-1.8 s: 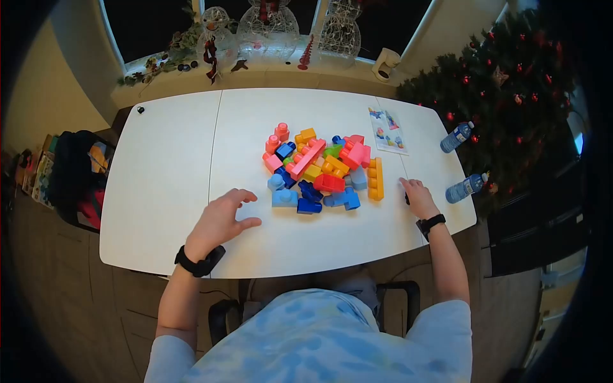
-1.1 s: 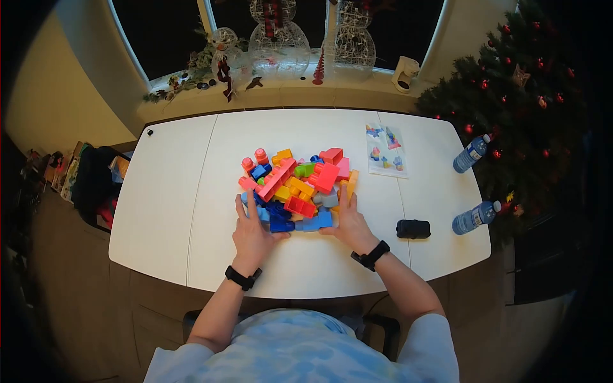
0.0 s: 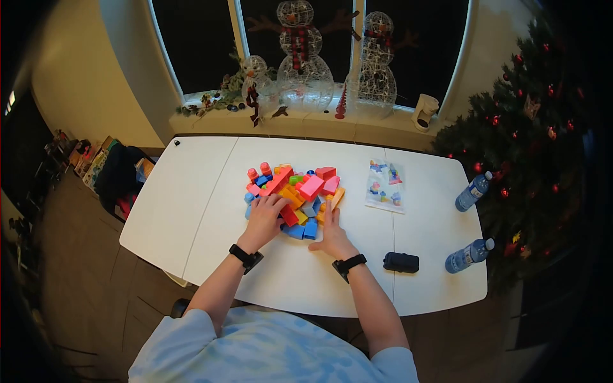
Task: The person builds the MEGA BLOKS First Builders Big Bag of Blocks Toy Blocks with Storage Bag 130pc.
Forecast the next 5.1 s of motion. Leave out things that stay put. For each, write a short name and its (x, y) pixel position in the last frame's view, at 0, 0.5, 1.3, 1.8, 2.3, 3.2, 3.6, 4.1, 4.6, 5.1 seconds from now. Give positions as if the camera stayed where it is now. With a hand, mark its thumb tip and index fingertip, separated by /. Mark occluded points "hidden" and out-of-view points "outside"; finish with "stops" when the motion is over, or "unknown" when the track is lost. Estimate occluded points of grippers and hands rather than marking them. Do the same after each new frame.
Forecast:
red sloped toy block: (288, 215) (265, 215) (249, 241) (237, 241) (235, 242) (242, 249) stops
small red toy block: (309, 190) (309, 190) (309, 185) (308, 197) (274, 249) (274, 252) stops
red sloped toy block: hidden hidden hidden hidden (315, 185) (328, 183) (332, 182) (332, 185) (285, 253) (283, 256)
long orange four-stud block: (333, 201) (321, 214) stops
left hand: (280, 221)/(288, 201) (263, 208)/(265, 206) (256, 247)/(261, 222) (243, 251)/(245, 235) (244, 250)/(237, 237) (252, 258)/(250, 243) (249, 259)/(249, 245) stops
right hand: (308, 247)/(331, 197) (311, 248)/(331, 197) (308, 192)/(318, 164) (295, 206)/(302, 176) (265, 256)/(271, 236) (294, 207)/(303, 191) (323, 193)/(336, 167) (321, 192)/(329, 177) (278, 261)/(291, 246) (277, 264)/(274, 243)

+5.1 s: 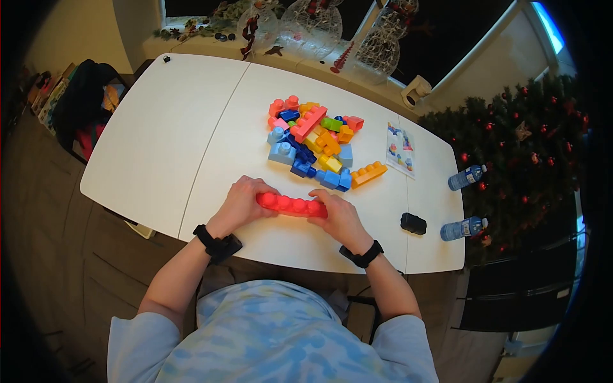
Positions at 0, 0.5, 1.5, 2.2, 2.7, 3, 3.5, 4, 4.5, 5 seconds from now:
red sloped toy block: (272, 202) (272, 202) (268, 201) (261, 200) (258, 200) (257, 199) (259, 204) stops
red sloped toy block: (317, 209) (318, 211) (317, 211) hidden hidden hidden (326, 218) (328, 221) (328, 221) hidden
long pink four-stud block: (308, 123) (308, 123) (305, 152) (284, 198) (275, 201) (275, 202) (293, 211) stops
long orange four-stud block: (369, 173) (369, 173) (369, 173) (369, 173) (369, 173) (369, 173) (367, 177) (323, 179) (295, 198) (294, 201)
left hand: (272, 212)/(276, 194) (272, 216)/(273, 186) (272, 214)/(272, 190) (270, 214)/(269, 194) (273, 213)/(269, 195) (274, 213)/(271, 195) (271, 216)/(275, 198) (270, 220)/(278, 196) (271, 219)/(280, 181) (273, 218)/(276, 186)
right hand: (311, 218)/(312, 193) (337, 158)/(339, 136) (301, 162)/(307, 135) (280, 206)/(279, 179) (274, 212)/(275, 186) (272, 211)/(273, 187) (377, 178)/(369, 166) (326, 185)/(330, 169) (307, 193)/(299, 179) (310, 227)/(310, 195)

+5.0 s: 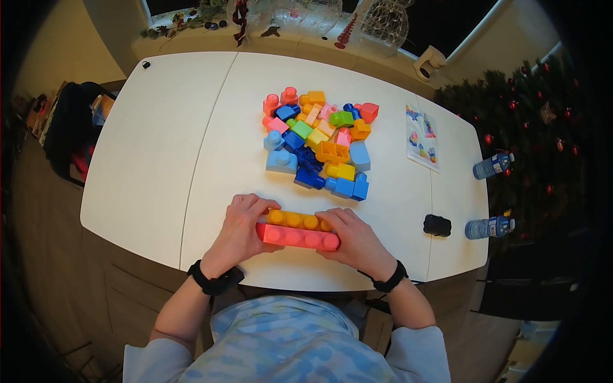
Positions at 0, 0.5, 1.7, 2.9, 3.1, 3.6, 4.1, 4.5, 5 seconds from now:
long orange four-stud block: (300, 221) (301, 221) (303, 222) (308, 221) (309, 223) (307, 222) (307, 221) (322, 224) (320, 222)
pink single-stud block: (271, 103) (271, 103) (271, 100) (279, 218) (278, 217) (277, 218) (277, 217) (274, 214) (282, 220)
pink single-stud block: (289, 96) (289, 96) (289, 96) (289, 96) (289, 96) (289, 96) (297, 90) (303, 213) (298, 222)
left hand: (277, 242)/(277, 206) (277, 242)/(277, 207) (279, 106)/(270, 95) (279, 246)/(286, 209) (281, 245)/(287, 211) (295, 104)/(288, 77) (298, 95)/(294, 82) (298, 223)/(313, 202) (291, 247)/(314, 214)

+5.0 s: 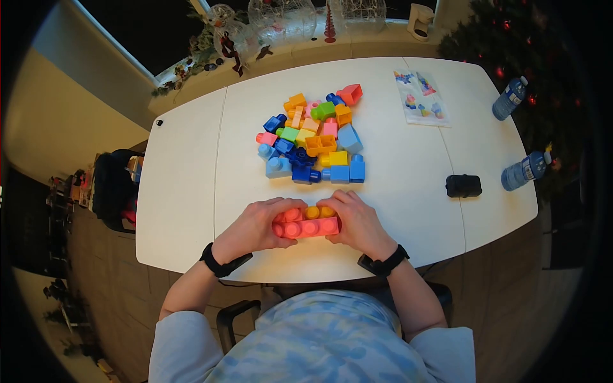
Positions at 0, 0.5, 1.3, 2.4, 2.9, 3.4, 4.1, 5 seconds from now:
long orange four-stud block: (314, 212) (314, 212) (314, 211) (328, 210) (327, 210) (327, 211) (324, 208) hidden
pink single-stud block: (267, 139) (267, 139) (252, 149) (311, 212) stops
pink single-stud block: (329, 128) (329, 128) (329, 128) (329, 128) (329, 128) (329, 128) (327, 123) (324, 201)
left hand: (293, 240)/(305, 205) (276, 171)/(277, 152) (254, 156)/(255, 141) (312, 239)/(320, 205) (307, 238)/(308, 197) (308, 234)/(306, 200) stops
right hand: (331, 233)/(322, 205) (331, 235)/(322, 206) (330, 234)/(322, 205) (329, 232)/(320, 194) (330, 234)/(320, 198) (359, 105)/(351, 90) (316, 128)/(331, 111) (326, 206)/(319, 189)

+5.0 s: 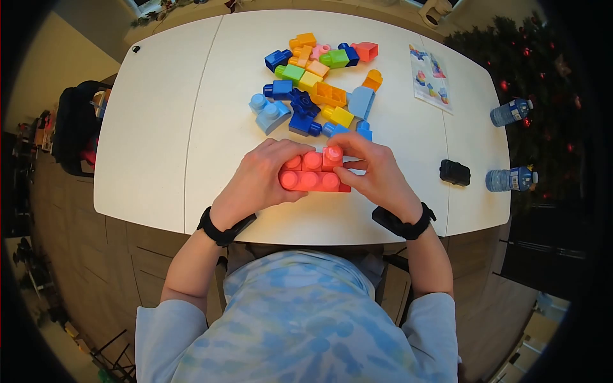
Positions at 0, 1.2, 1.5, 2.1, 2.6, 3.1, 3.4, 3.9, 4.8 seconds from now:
long pink four-stud block: (302, 181) (299, 182) (299, 180) (289, 181) (272, 180) (270, 182) (269, 183) (307, 183) (306, 183)
orange two-stud block: (329, 95) (329, 95) (313, 85) (298, 141) (285, 168) (288, 172) stops
left hand: (302, 186)/(310, 149) (274, 198)/(271, 134) (276, 192)/(277, 145) (275, 193)/(276, 149) (275, 191)/(276, 148) (276, 191)/(275, 149) (285, 194)/(283, 144) (283, 196)/(281, 149) (284, 198)/(281, 151)
right hand: (335, 163)/(329, 141) (335, 92)/(332, 67) (324, 98)/(316, 73) (284, 150)/(295, 127) (279, 191)/(277, 158) (289, 189)/(273, 141) (287, 188)/(277, 125) (305, 54)/(299, 45) (313, 76)/(294, 59)

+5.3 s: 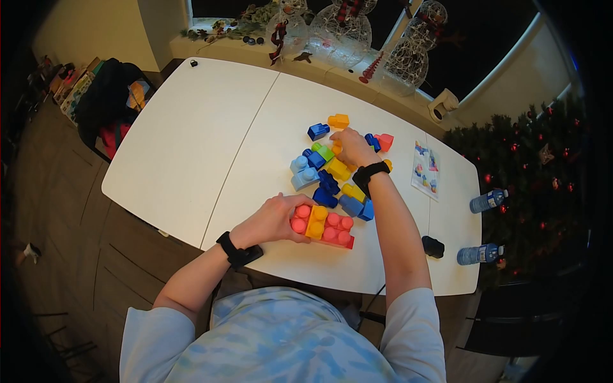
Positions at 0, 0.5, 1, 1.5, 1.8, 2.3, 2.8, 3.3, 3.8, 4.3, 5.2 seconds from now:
long pink four-stud block: (326, 233) (326, 234) (299, 226) stops
orange two-stud block: (338, 150) (356, 180) (333, 226) (332, 227) (332, 227) (333, 227) (333, 227) (330, 236) (333, 230) stops
orange single-stud block: hidden hidden (357, 166) (357, 166) (357, 166) (350, 162) (332, 170) (304, 209) stops
right hand: (337, 151)/(331, 136) (356, 198)/(356, 166) (332, 241)/(337, 209) (326, 241)/(332, 209) (322, 242)/(331, 208) (351, 159)/(350, 150) (328, 175)/(332, 156) (302, 214)/(307, 202) (309, 213)/(312, 198) (377, 163)/(387, 159) (343, 125)/(335, 107)

